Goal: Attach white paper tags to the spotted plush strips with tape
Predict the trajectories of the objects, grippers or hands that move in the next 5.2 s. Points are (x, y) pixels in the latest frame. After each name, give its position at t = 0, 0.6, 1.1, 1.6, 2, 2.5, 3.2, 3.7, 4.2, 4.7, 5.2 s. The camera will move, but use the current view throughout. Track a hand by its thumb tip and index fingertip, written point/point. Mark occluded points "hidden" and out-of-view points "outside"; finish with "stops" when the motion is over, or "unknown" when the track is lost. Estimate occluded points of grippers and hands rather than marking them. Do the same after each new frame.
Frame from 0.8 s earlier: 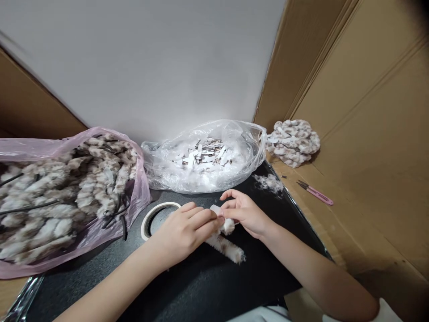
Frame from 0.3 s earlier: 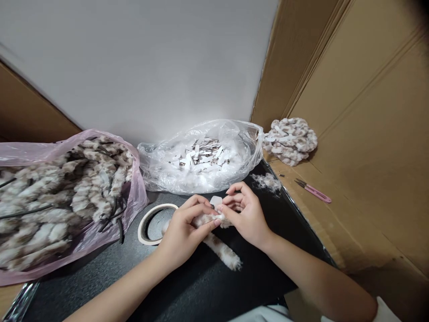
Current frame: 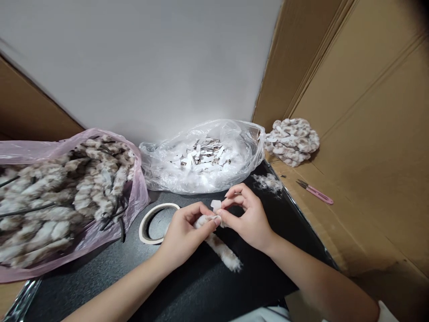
spotted plush strip: (214, 241) (216, 244) (214, 243) (216, 246) (215, 246) (212, 244) (188, 212) (207, 215) (212, 211) (210, 214) (210, 216)
left hand: (222, 219)/(214, 224) (219, 217)/(216, 229) (209, 222)/(203, 229) (214, 220)/(210, 230) (208, 216)/(205, 230) (210, 220)/(202, 236) (212, 235)/(221, 233) (217, 240)/(228, 240) (216, 230)/(218, 235) (214, 221)/(212, 225) (216, 216)/(214, 225)
right hand: (219, 211)/(228, 200) (220, 219)/(224, 208) (221, 227)/(217, 227) (212, 224)/(217, 226) (214, 224)/(214, 235) (216, 246)/(209, 235) (215, 216)/(218, 233) (210, 225)/(217, 225) (211, 220)/(217, 220) (213, 217)/(219, 222) (212, 220)/(211, 226)

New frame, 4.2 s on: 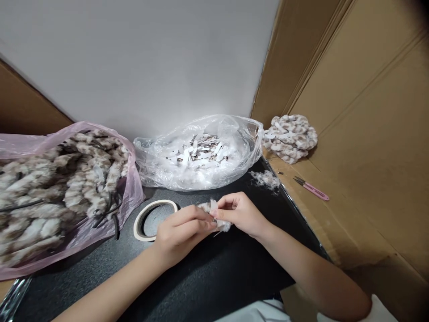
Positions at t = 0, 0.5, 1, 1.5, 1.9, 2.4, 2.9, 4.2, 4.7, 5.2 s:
spotted plush strip: (208, 208) (205, 211) (206, 213) (211, 211) (199, 218) (196, 216) (200, 218) (211, 208) (215, 209) (210, 202)
left hand: (212, 227)/(214, 232) (210, 218)/(207, 222) (212, 213)/(210, 222) (212, 212)/(208, 227) (209, 218)/(207, 231) (210, 219)/(201, 229) (207, 223)/(193, 233) (210, 209)/(201, 230) (212, 217)/(212, 229) (206, 213)/(200, 227)
right hand: (206, 217)/(213, 217) (209, 214)/(215, 219) (208, 217)/(207, 223) (208, 221)/(207, 225) (208, 221)/(210, 227) (214, 214)/(206, 210) (208, 219)/(214, 229) (214, 211)/(210, 210) (214, 203)/(215, 214) (211, 214)/(209, 214)

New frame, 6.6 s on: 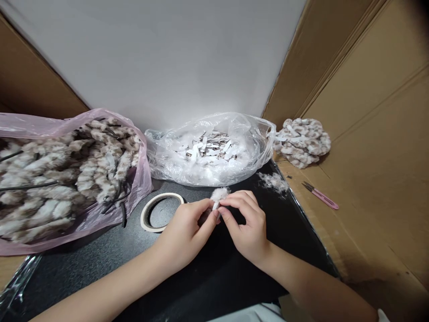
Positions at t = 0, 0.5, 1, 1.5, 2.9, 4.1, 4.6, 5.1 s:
spotted plush strip: (218, 197) (219, 197) (220, 197) (220, 197) (189, 260) (194, 264) (196, 260) (209, 239)
left hand: (220, 211)/(215, 226) (218, 213)/(213, 227) (214, 212)/(215, 220) (212, 211)/(215, 213) (220, 201)/(222, 215) (214, 195)/(212, 213) (197, 186)/(209, 192) (212, 195)/(213, 200)
right hand: (224, 206)/(220, 207) (224, 205)/(222, 209) (220, 206)/(218, 210) (221, 206)/(220, 211) (229, 200)/(230, 201) (236, 193)/(227, 188) (213, 208)/(223, 205) (241, 185)/(236, 191)

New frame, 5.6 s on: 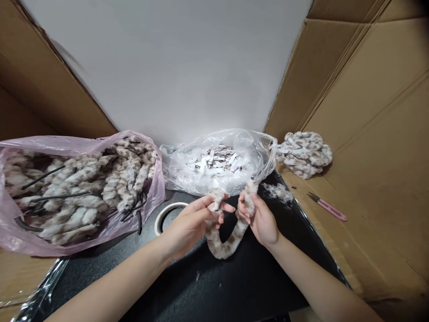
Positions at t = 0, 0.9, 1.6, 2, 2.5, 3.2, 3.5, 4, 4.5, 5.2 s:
spotted plush strip: (225, 250) (223, 247) (216, 269) stops
roll of white tape: (172, 220) (172, 220) (174, 222) (193, 223) (194, 216) (180, 216) (180, 217) (182, 219) (182, 215) (170, 209)
torn piece of white tape: hidden hidden hidden hidden hidden hidden hidden hidden (220, 255) (223, 211)
left hand: (221, 214)/(227, 203) (227, 213)/(225, 211) (178, 237)/(184, 227) (189, 242)/(186, 244) (194, 228)/(191, 230) (188, 220)/(177, 234) (182, 218)/(178, 230) (182, 220)/(175, 235) (173, 207)/(165, 221) (194, 224)/(188, 219)
right hand: (251, 192)/(241, 201) (239, 200)/(237, 190) (236, 208)/(230, 200) (215, 224)/(211, 212) (220, 223)/(223, 226) (223, 220)/(215, 205) (215, 221)/(215, 221) (213, 230)/(218, 238) (238, 252)/(241, 266) (234, 220)/(236, 225)

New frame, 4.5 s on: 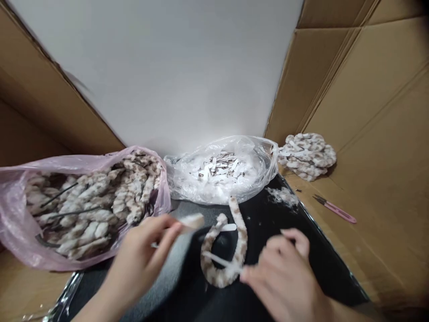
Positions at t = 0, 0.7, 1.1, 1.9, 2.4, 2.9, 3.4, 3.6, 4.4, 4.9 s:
spotted plush strip: (223, 277) (223, 277) (218, 273) (214, 272) (229, 242) (234, 250) (225, 256) (224, 260) (219, 262) (220, 269)
roll of white tape: (186, 223) (174, 216) stops
torn piece of white tape: (223, 262) (226, 217) (217, 229) (217, 233) (221, 248) (223, 240) (221, 226) (219, 228) (220, 242) (223, 251)
left hand: (177, 215)/(170, 228) (198, 230)/(191, 225) (215, 228)/(213, 236) (216, 227)/(218, 227) (218, 249)/(227, 249) (224, 278)/(246, 271) (222, 246)/(225, 251) (224, 245)/(224, 251) (227, 242)/(221, 261) (223, 246)/(216, 263)
right hand: (241, 258)/(243, 273) (237, 226)/(238, 231) (226, 236)/(231, 242) (223, 244)/(229, 251) (241, 214)/(237, 205) (222, 237)/(219, 226) (223, 227)/(226, 211) (223, 231)/(224, 215) (226, 244)/(224, 232) (233, 259)/(230, 257)

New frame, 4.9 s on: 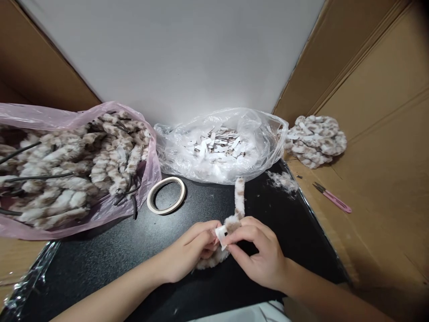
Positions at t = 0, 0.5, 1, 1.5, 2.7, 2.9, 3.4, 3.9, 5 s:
spotted plush strip: (218, 256) (231, 235) (232, 222) (235, 232) (226, 217) (217, 233) (207, 240) (214, 239) (226, 242)
torn piece of white tape: (221, 235) (223, 237) (226, 231) (223, 225) (216, 231) (218, 229) (215, 229) (212, 219) hidden
left hand: (221, 229)/(212, 246) (224, 241)/(216, 255) (217, 235)/(223, 229) (216, 244)/(227, 237) (220, 232)/(213, 235) (220, 229)/(211, 222) (221, 236)/(213, 219) (215, 220)/(217, 219) (202, 200)/(202, 208)
right hand: (231, 243)/(230, 243) (232, 244)/(226, 235) (230, 234)/(231, 235) (220, 228)/(226, 215) (223, 232)/(225, 238) (223, 232)/(222, 235) (223, 236)/(221, 242) (233, 218)/(232, 209) (257, 179)/(250, 182)

